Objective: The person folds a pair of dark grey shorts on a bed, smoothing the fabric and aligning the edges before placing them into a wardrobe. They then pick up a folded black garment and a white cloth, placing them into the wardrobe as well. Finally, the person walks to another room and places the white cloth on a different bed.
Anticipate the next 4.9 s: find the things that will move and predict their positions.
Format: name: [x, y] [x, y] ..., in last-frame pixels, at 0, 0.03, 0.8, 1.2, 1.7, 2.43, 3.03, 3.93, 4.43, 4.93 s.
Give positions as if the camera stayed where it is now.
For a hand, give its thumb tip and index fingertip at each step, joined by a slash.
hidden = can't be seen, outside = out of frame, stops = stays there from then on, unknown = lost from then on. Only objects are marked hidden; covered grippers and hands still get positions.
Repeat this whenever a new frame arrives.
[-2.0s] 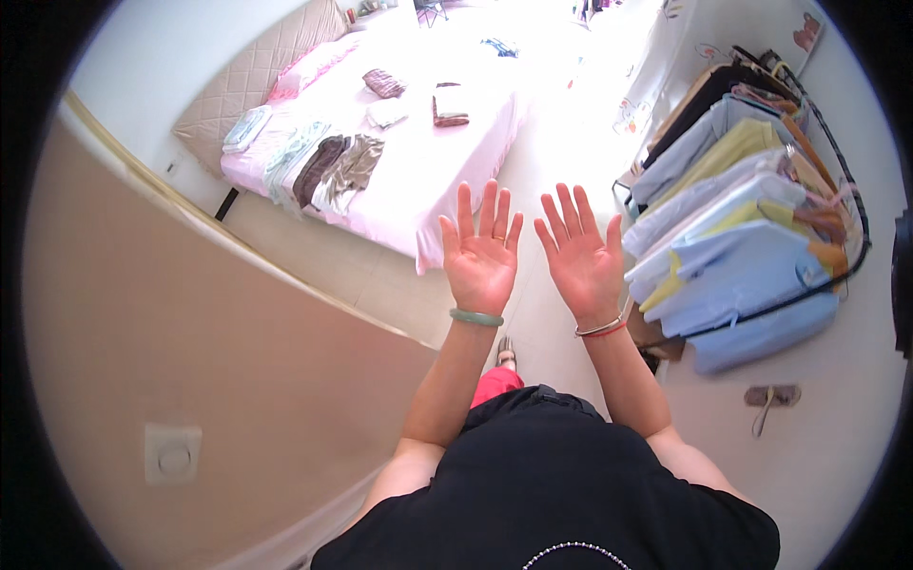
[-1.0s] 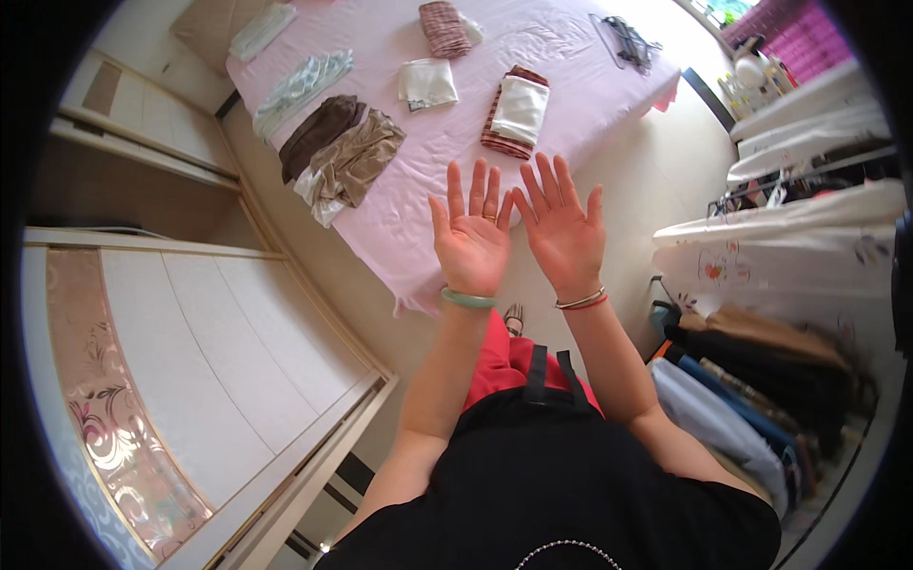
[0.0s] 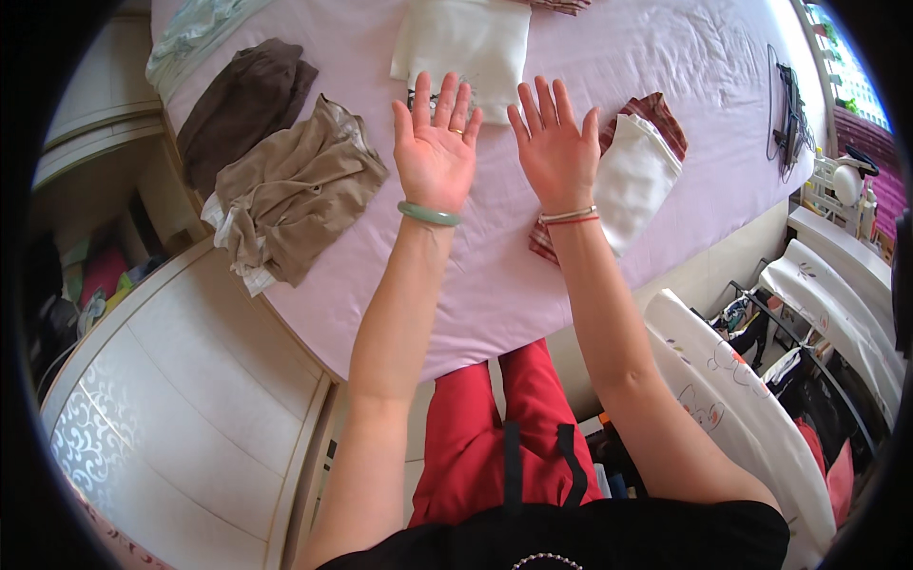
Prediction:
folded white garment with cartoon print: [461, 51] [461, 51] [469, 63] [468, 131] [464, 289] [374, 505] outside outside [276, 557] [301, 563]
white sliding wardrobe door with pink floral band: [193, 420] [193, 420] [193, 420] [193, 420] [193, 420] [193, 420] [193, 420] [191, 555] [178, 551] [171, 548]
left hand: [394, 101]/[428, 73] [394, 95]/[427, 70] [434, 51]/[402, 43] [443, 127]/[438, 130] [413, 282]/[427, 268] [297, 530]/[293, 490] outside outside outside outside
right hand: [602, 107]/[553, 80] [598, 102]/[551, 76] [519, 46]/[520, 48] [502, 114]/[496, 120] [505, 252]/[487, 257] [397, 518]/[361, 486] outside outside outside outside

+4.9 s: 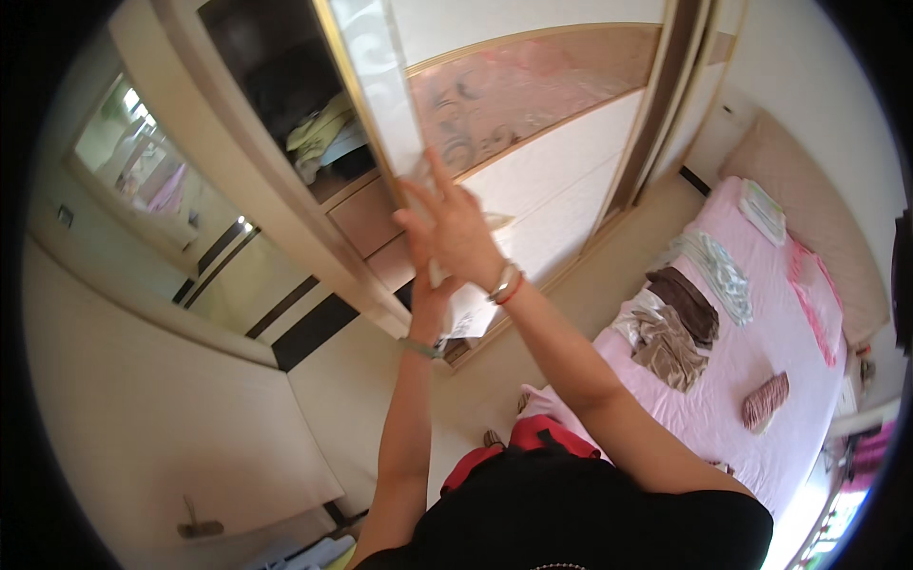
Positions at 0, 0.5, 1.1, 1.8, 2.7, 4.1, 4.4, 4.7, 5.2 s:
folded white garment with cartoon print: [471, 292] [515, 266] [505, 245] [324, 60] [309, 85] [330, 55] stops
white sliding wardrobe door with pink floral band: [549, 150] [600, 141] [624, 134] [619, 117] [619, 117] [619, 117] [619, 109] [623, 117] [611, 123]
left hand: [462, 278]/[427, 237] [506, 266]/[479, 217] [463, 232]/[474, 218] [269, 75]/[285, 48] [288, 115]/[288, 105] [558, 101]/[552, 50] [555, 101]/[556, 79] [546, 110]/[552, 88] [535, 111]/[545, 88]
right hand: [403, 222]/[407, 186] [493, 168]/[483, 150] [558, 132]/[540, 123] [411, 51]/[413, 29] [287, 82]/[290, 47] [608, 92]/[566, 60] [587, 113]/[551, 98] [592, 112]/[549, 97] [579, 118]/[540, 109]

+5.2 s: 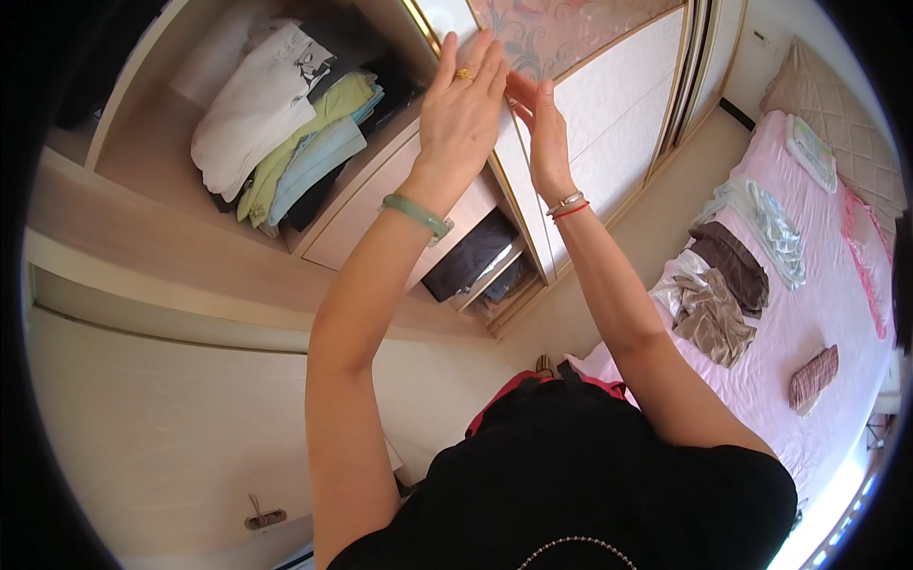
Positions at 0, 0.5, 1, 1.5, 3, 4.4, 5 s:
white sliding wardrobe door with pink floral band: [599, 78] [593, 99] [593, 112] [544, 128] [449, 192] [580, 66] [562, 61]
left hand: [494, 89]/[502, 59] [505, 115]/[512, 92] [498, 116]/[519, 89] [461, 157]/[476, 120] [396, 296]/[398, 271] [650, 29]/[661, 21] [631, 15]/[623, 11]
right hand: [551, 84]/[512, 79] [550, 134]/[523, 136] [514, 168]/[529, 146] [493, 197]/[492, 175] [423, 269]/[402, 277] [657, 68]/[661, 61] [629, 32]/[629, 25]

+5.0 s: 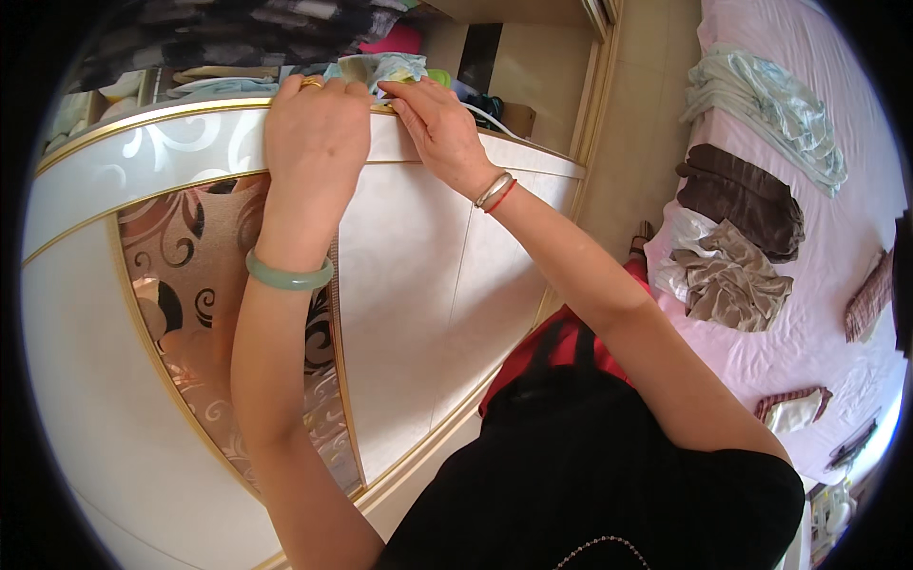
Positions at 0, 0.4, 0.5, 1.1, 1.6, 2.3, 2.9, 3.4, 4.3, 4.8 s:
white sliding wardrobe door with pink floral band: [357, 306] [370, 305] [373, 308] [387, 323] [422, 312] [356, 294] [330, 313] [340, 313] [358, 298] [334, 317]
left hand: [362, 100]/[348, 102] [411, 123]/[399, 127] [421, 128]/[411, 131] [455, 134]/[460, 111] [478, 145]/[476, 124] [497, 152]/[499, 133] [507, 160]/[496, 132] [496, 149]/[494, 114] [454, 143]/[436, 140] [452, 142]/[429, 127]
right hand: [395, 107]/[387, 90] [422, 127]/[420, 119] [435, 132]/[431, 122] [471, 144]/[474, 116] [493, 151]/[493, 132] [516, 153]/[515, 137] [521, 156]/[515, 143] [496, 163]/[481, 144] [290, 148]/[294, 112] [317, 126]/[311, 96]

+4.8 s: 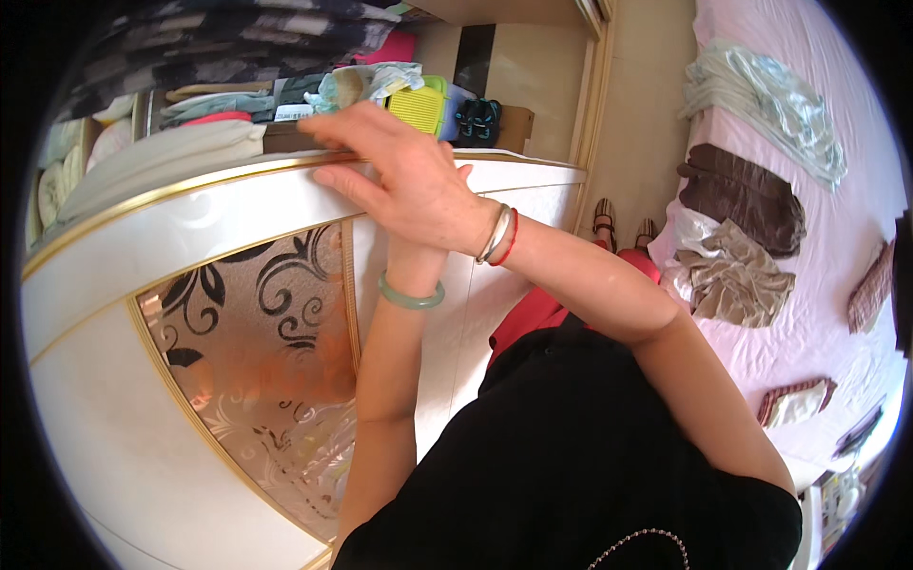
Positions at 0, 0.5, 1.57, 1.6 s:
white sliding wardrobe door with pink floral band: [364, 328] [373, 302] stops
left hand: [476, 158]/[453, 143] [471, 144]/[459, 117] [514, 171]/[503, 138] [513, 173]/[503, 139]
right hand: [347, 154]/[338, 123] [502, 145]/[491, 131] [518, 166]/[512, 153] [516, 169]/[510, 157]

